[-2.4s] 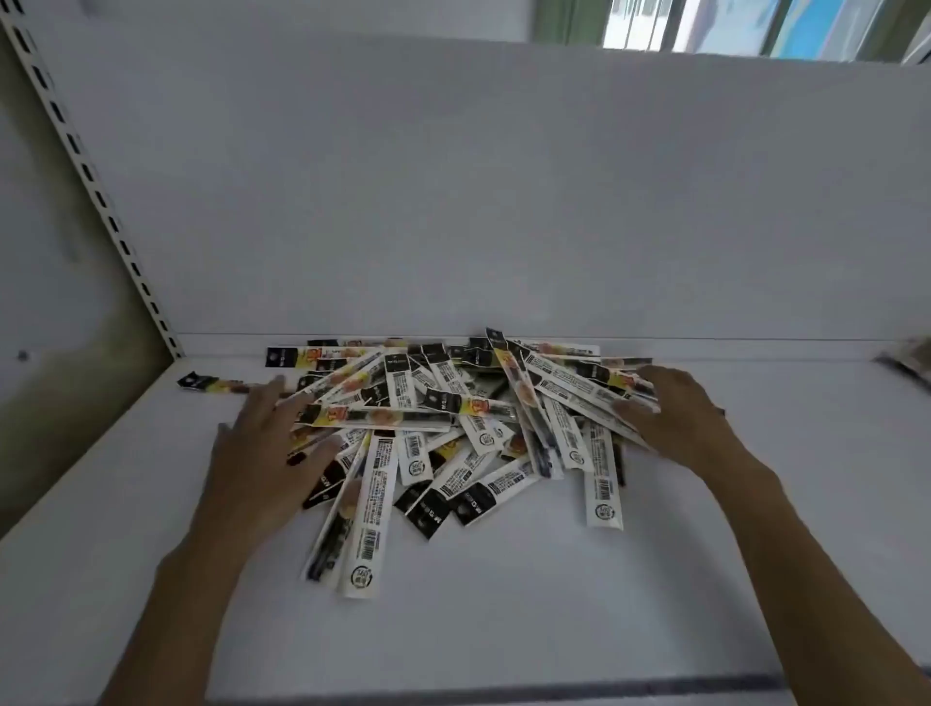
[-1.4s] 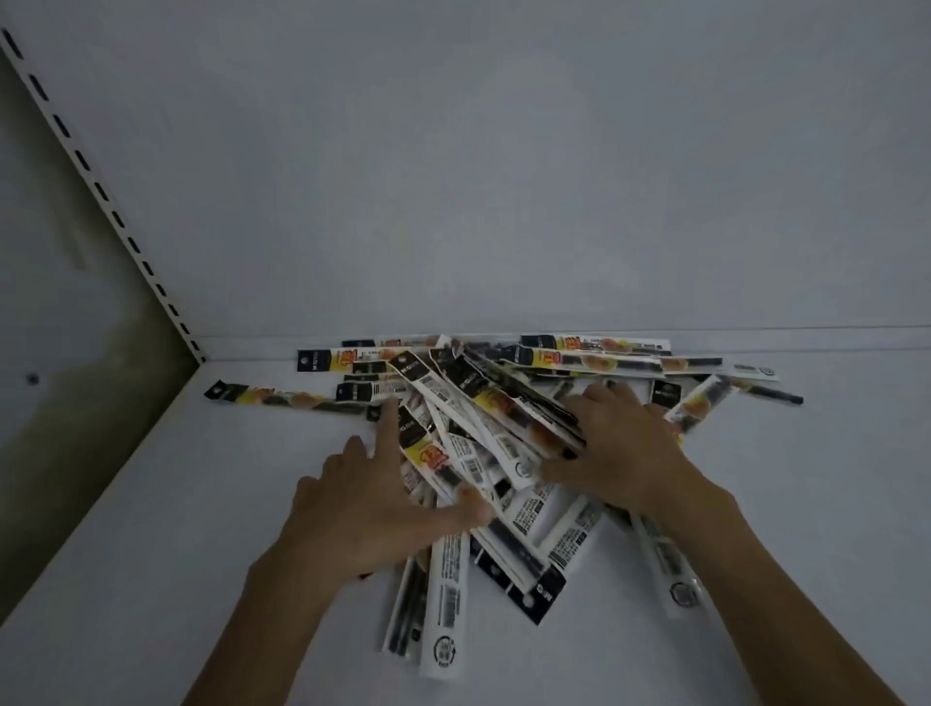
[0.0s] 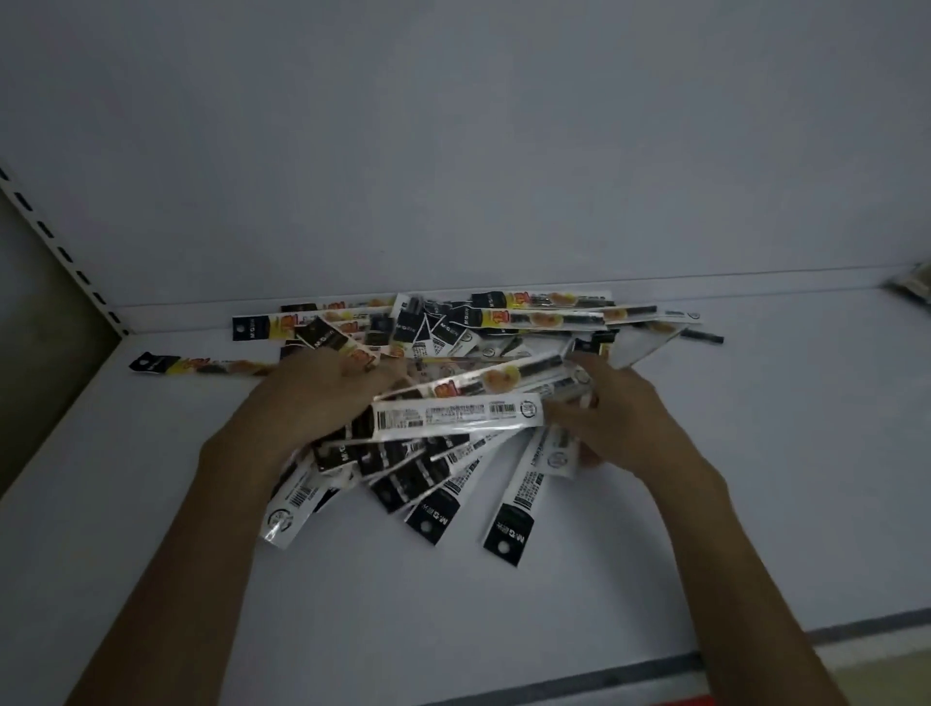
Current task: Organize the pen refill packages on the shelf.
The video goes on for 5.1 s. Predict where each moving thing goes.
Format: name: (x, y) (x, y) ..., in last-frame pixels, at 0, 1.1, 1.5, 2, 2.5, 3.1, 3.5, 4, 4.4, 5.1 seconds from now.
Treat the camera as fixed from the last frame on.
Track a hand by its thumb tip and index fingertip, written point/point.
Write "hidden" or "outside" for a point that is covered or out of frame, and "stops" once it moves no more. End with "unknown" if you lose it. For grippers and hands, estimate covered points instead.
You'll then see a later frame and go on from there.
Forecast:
pile of pen refill packages: (451, 408) (435, 412) (429, 406) (431, 407) (432, 417) (437, 427) (439, 434) (443, 432) (442, 432) (441, 408)
left hand: (400, 357)/(377, 391) (314, 373)/(285, 314) (334, 363)/(305, 307) (361, 359)/(330, 296) (288, 345)/(253, 349) (352, 338)/(343, 409) (430, 364)/(417, 406) (424, 366)/(401, 353) (382, 312)/(394, 331) (468, 464)/(409, 341)
right hand: (538, 399)/(557, 358) (630, 366)/(631, 308) (562, 342)/(570, 280) (556, 317)/(576, 316) (637, 268)/(657, 295) (544, 374)/(584, 377) (455, 366)/(509, 326) (478, 392)/(483, 398) (485, 392)/(488, 353) (472, 394)/(473, 426)

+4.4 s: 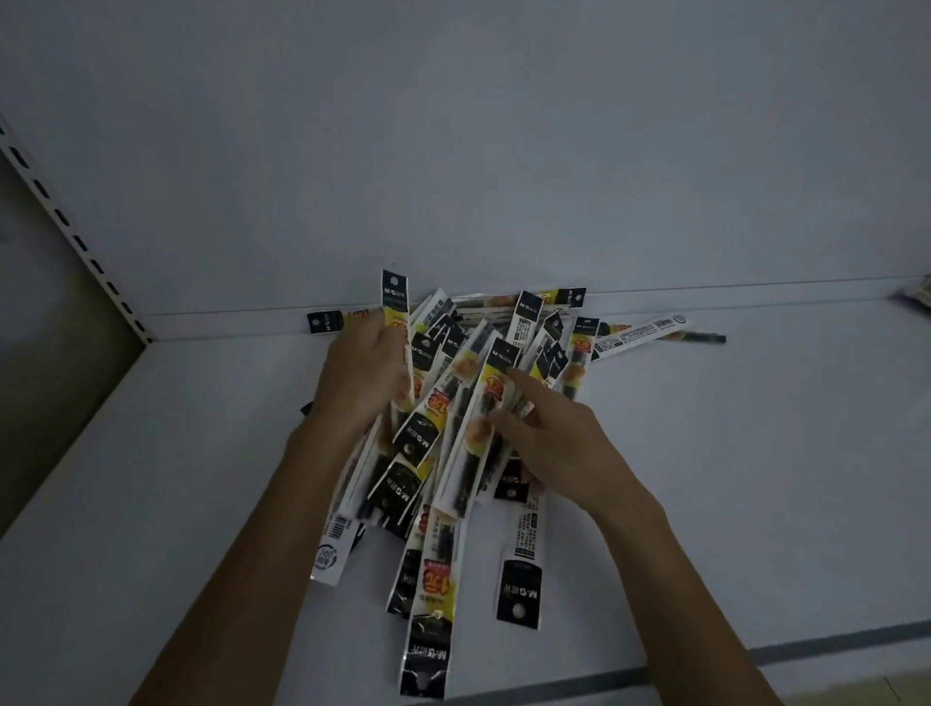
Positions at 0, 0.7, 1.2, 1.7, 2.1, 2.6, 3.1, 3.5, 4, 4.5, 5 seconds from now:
pile of pen refill packages: (451, 437) (451, 414) (460, 376) (438, 383) (435, 399) (445, 400) (441, 407) (444, 413) (450, 430) (440, 433) (438, 411)
left hand: (395, 321)/(406, 339) (476, 470)/(420, 349) (428, 409)/(471, 327) (461, 437)/(454, 306) (307, 277)/(312, 284) (327, 302)/(341, 317) (323, 296)/(340, 322) (376, 307)/(368, 310) (379, 314)/(375, 332) (492, 565)/(514, 383) (524, 477)/(517, 346)
right hand: (493, 398)/(496, 361) (480, 401)/(481, 432) (664, 355)/(661, 309) (630, 299)/(637, 324) (491, 304)/(491, 268) (532, 302)/(522, 318) (507, 292)/(513, 307) (490, 301)/(483, 323) (496, 348)/(483, 353) (608, 417)/(592, 408) (619, 333)/(613, 329)

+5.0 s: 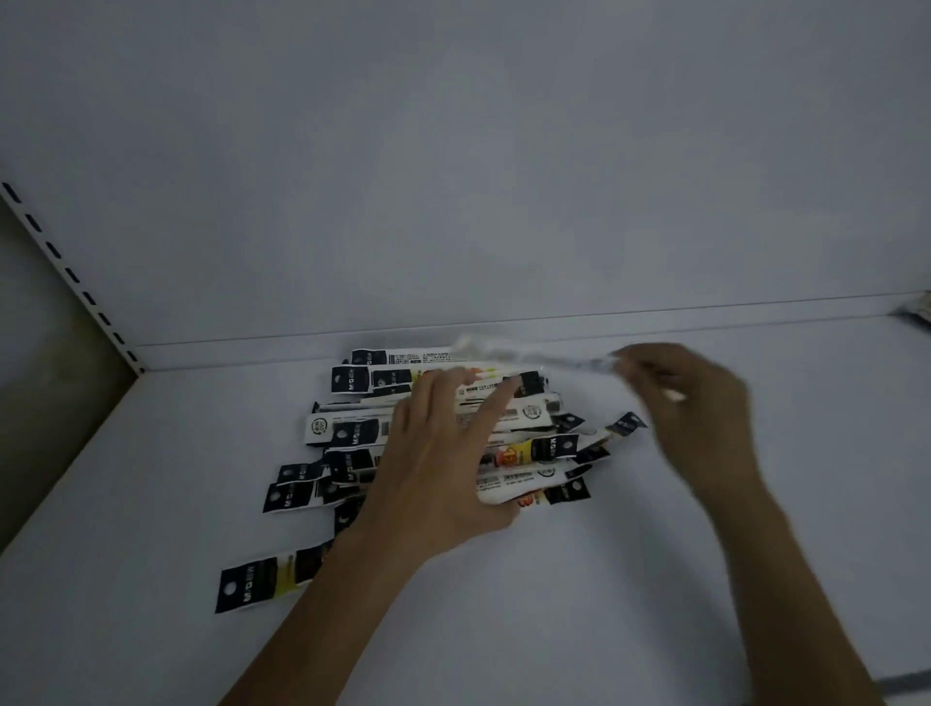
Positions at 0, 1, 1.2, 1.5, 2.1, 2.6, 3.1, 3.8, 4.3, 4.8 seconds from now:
pile of pen refill packages: (436, 444) (438, 447) (426, 449) (434, 444) (425, 455) (430, 444) (415, 443) (421, 459) (407, 456) (411, 465)
left hand: (527, 513)/(517, 375) (495, 505)/(435, 348) (374, 539)/(269, 393) (404, 534)/(284, 434) (486, 545)/(423, 395) (482, 509)/(430, 416) (491, 498)/(443, 412) (397, 498)/(317, 386) (397, 484)/(358, 411) (397, 480)/(397, 442)
right hand: (622, 360)/(615, 356) (630, 324)/(628, 312) (531, 404)/(506, 383) (553, 362)/(537, 359) (542, 385)/(520, 389) (491, 346)/(504, 324) (437, 372)/(435, 353) (498, 375)/(500, 379) (452, 474)/(448, 431) (444, 423)/(425, 402)

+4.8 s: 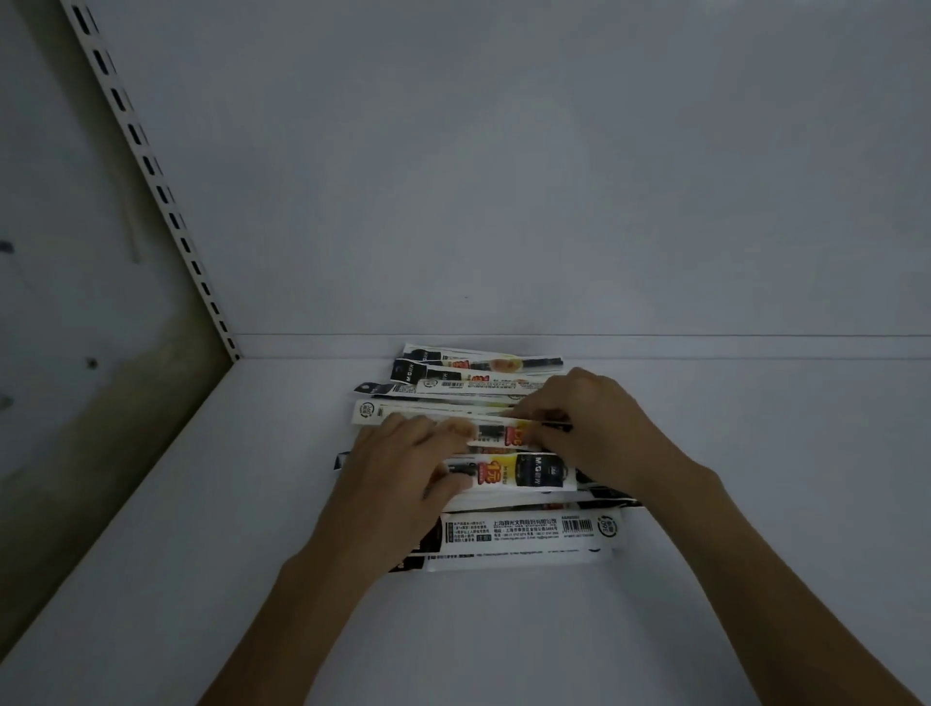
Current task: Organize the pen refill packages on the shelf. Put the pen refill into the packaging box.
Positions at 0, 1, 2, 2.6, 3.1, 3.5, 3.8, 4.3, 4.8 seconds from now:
pile of pen refill packages: (480, 463) (486, 423) stops
small bunch of pen refill packages: hidden (387, 418) (360, 403) (866, 500) outside outside outside outside outside
pen refill package: hidden (595, 363) (585, 407) outside outside outside outside outside outside
left hand: (470, 474)/(470, 438) (409, 463)/(398, 409) (367, 367)/(371, 381) (905, 454)/outside outside outside outside outside outside
right hand: (516, 425)/(498, 403) (572, 365)/(561, 336) (568, 410)/(556, 388) outside outside outside outside outside outside

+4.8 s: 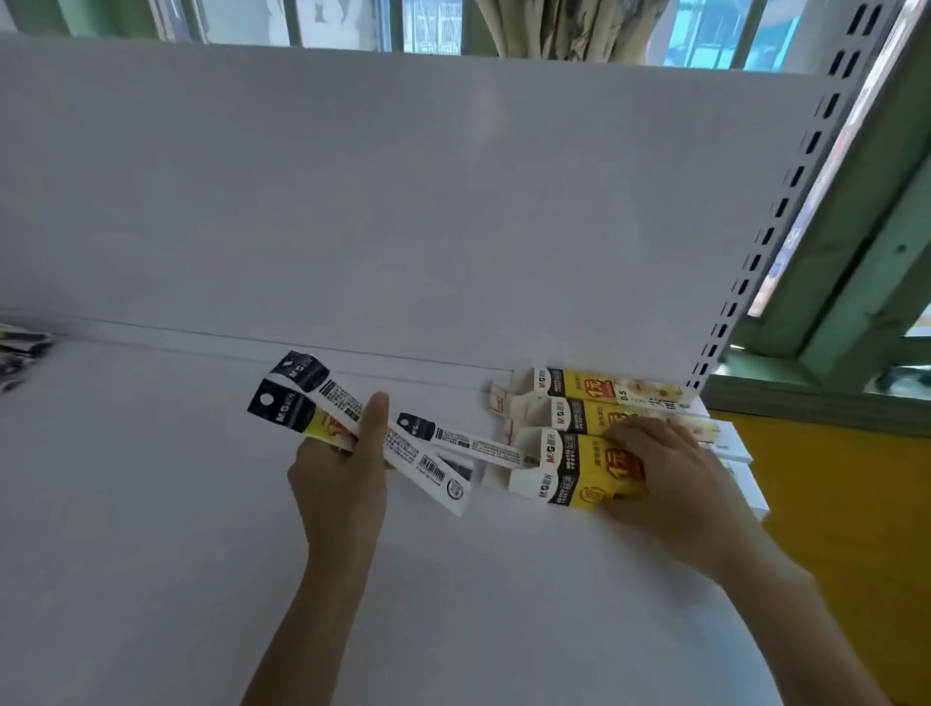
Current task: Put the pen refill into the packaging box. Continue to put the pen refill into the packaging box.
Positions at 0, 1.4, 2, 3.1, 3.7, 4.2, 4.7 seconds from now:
small bunch of pen refill packages: (364, 432) (417, 465) (488, 503) hidden hidden hidden hidden
pen refill package: (463, 441) (463, 441) (423, 528) hidden hidden hidden hidden
yellow and white refill box: (626, 477) (610, 502) (618, 520) (611, 511) stops
left hand: (372, 391)/(382, 431) (444, 429)/(435, 421) (370, 485)/(359, 479) (43, 611)/(67, 591) outside outside outside
right hand: (586, 488)/(592, 410) (568, 549)/(575, 453) (580, 562)/(579, 478) (179, 527)/(190, 482) outside outside outside

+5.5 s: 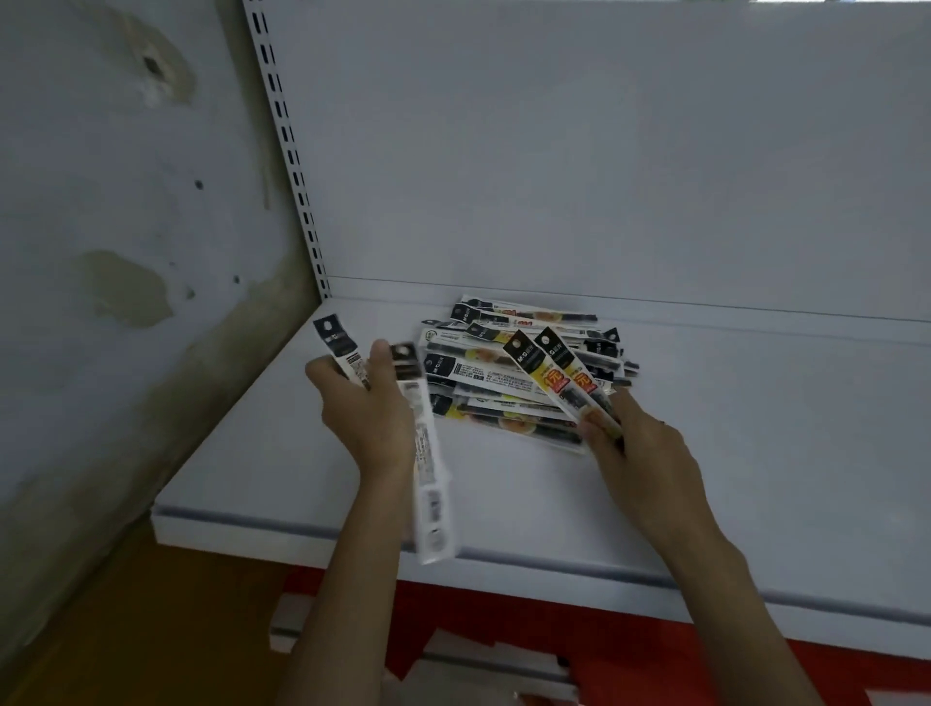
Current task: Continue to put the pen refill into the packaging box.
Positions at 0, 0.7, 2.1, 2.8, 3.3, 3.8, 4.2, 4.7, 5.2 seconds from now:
pair of pen refill packages: (572, 386) (746, 404) outside outside outside hidden hidden hidden hidden
pen refill package: (356, 371) (491, 333) outside outside outside outside outside outside outside
pen refill package: (425, 454) (579, 515) hidden hidden hidden hidden hidden hidden hidden
left hand: (372, 339)/(356, 357) (502, 319)/(531, 302) outside outside unknown
right hand: (582, 413)/(598, 426) (768, 441)/(772, 467) outside outside outside outside outside outside outside

